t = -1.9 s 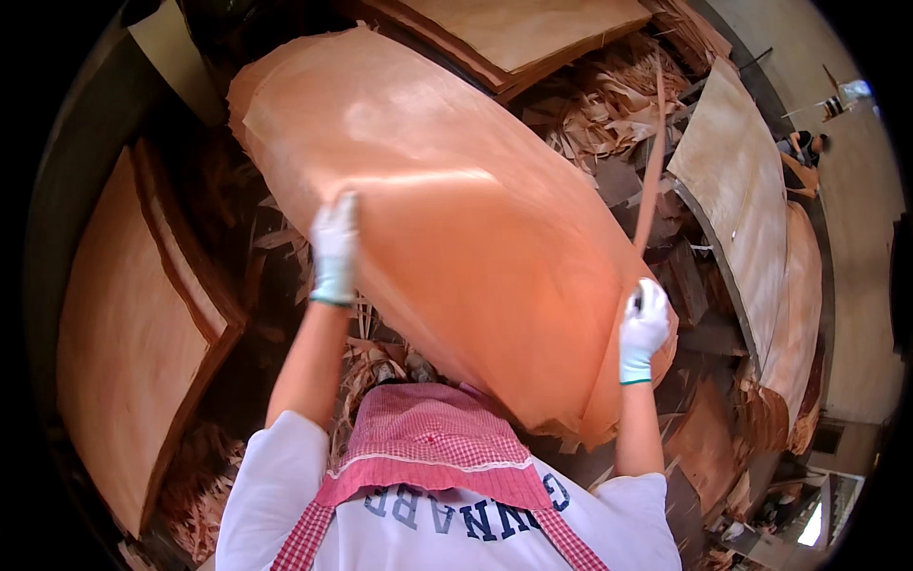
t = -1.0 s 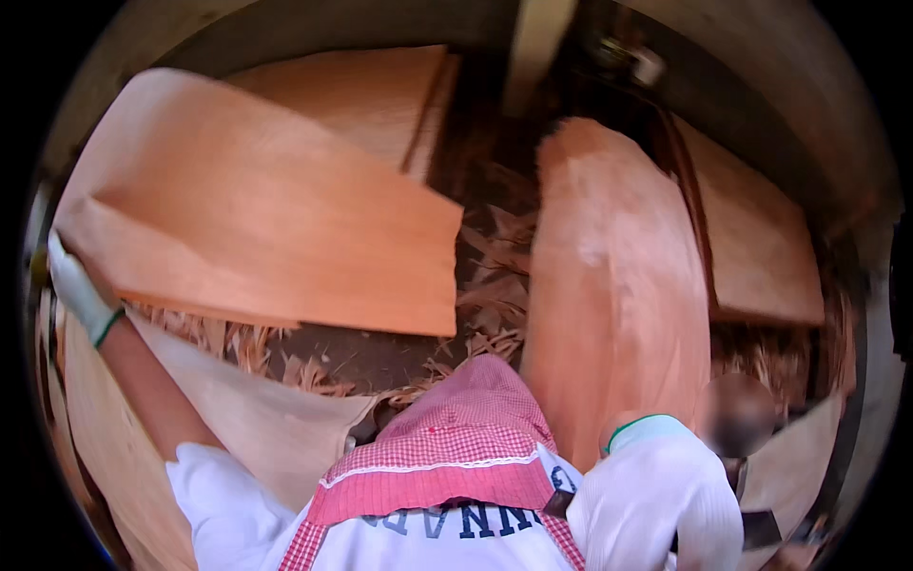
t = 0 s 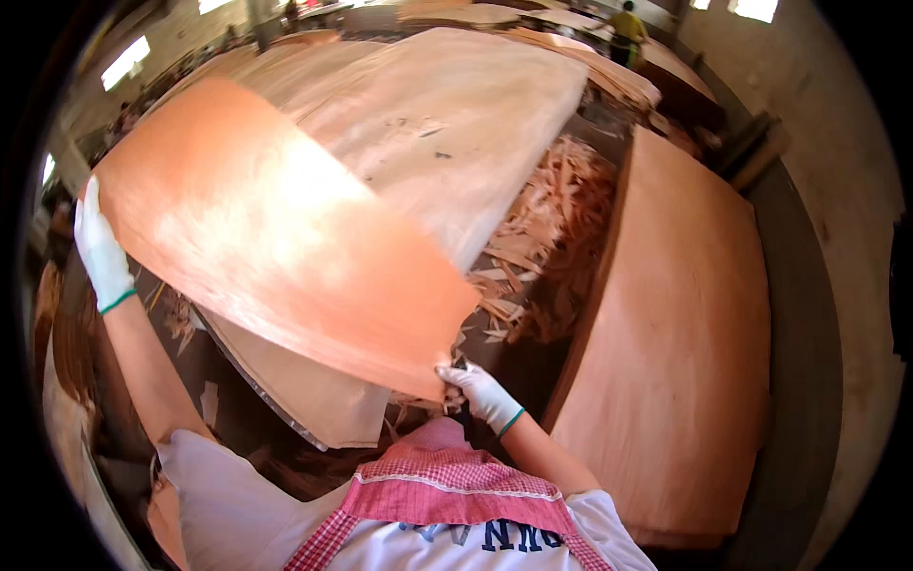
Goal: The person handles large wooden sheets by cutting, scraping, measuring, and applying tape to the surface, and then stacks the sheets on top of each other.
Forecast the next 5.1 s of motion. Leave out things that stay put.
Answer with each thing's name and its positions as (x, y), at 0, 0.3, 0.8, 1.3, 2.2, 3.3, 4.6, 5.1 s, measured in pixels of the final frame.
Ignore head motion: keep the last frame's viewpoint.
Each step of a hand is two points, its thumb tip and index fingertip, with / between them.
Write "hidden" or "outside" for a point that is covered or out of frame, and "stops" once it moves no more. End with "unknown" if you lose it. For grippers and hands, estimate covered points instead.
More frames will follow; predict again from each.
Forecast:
thin reddish veneer sheet: (278, 236) (262, 276) (313, 132) (360, 152) (380, 200) (358, 216) stops
small black knife: (459, 365) (477, 268) (483, 73) (477, 61) (480, 99) (335, 208) (455, 125) (342, 184)
left hand: (94, 183)/(103, 169) (119, 193)/(120, 191) (178, 157)/(177, 162) (336, 174)/(338, 175) (355, 209)/(353, 216) (343, 211)/(327, 208) (393, 145)/(382, 142) (347, 206)/(313, 216)
right hand: (440, 368)/(447, 375) (458, 267)/(465, 275) (460, 61)/(464, 66) (462, 60)/(461, 61) (469, 99)/(472, 99) (350, 205)/(350, 208) (456, 124)/(450, 123) (348, 178)/(347, 176)

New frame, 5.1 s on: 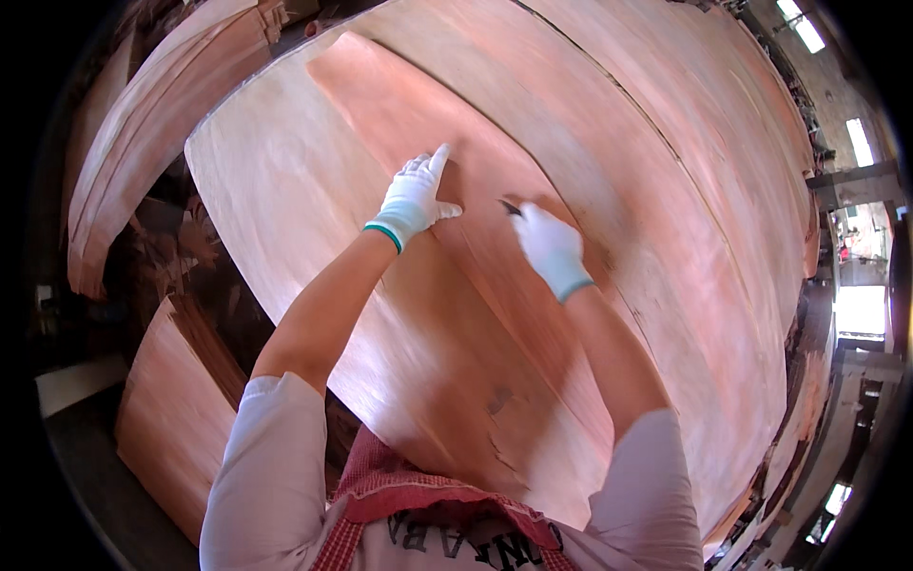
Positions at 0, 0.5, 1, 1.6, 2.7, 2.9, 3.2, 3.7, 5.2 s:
thin reddish veneer sheet: (478, 207) (478, 207) (478, 207) (478, 207) (622, 347) (621, 384) (707, 421) (366, 215) (500, 481)
small black knife: (511, 208) (525, 213) (617, 316) (626, 427) (690, 495) (711, 524) hidden hidden hidden
left hand: (453, 208)/(443, 146) (441, 197)/(438, 159) (574, 269)/(590, 249) (611, 410)/(627, 391) (621, 385)/(626, 369) (535, 299)/(535, 286) (512, 270)/(510, 263) (521, 268)/(521, 264) (469, 486)/(466, 486)
right hand: (518, 220)/(528, 221) (537, 230)/(538, 225) (618, 325)/(627, 326) (619, 438)/(623, 444) (685, 490)/(691, 485) (704, 516)/(706, 515) (787, 548)/(799, 539) unknown

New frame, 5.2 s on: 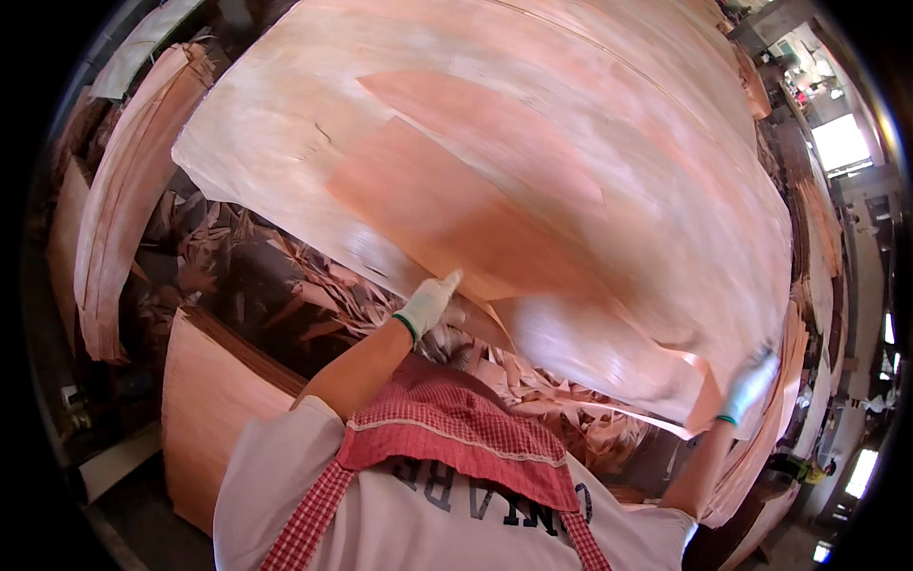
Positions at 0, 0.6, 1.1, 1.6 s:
thin reddish veneer sheet: (478, 243) (452, 225) stops
small black knife: hidden (423, 202) (484, 277) (418, 155)
left hand: (460, 277)/(463, 291) (399, 160)/(400, 145) (406, 163)/(406, 141) (407, 169)/(395, 128)
right hand: (764, 353)/(773, 341) (419, 210)/(433, 213) (494, 294)/(500, 285) (425, 163)/(433, 163)

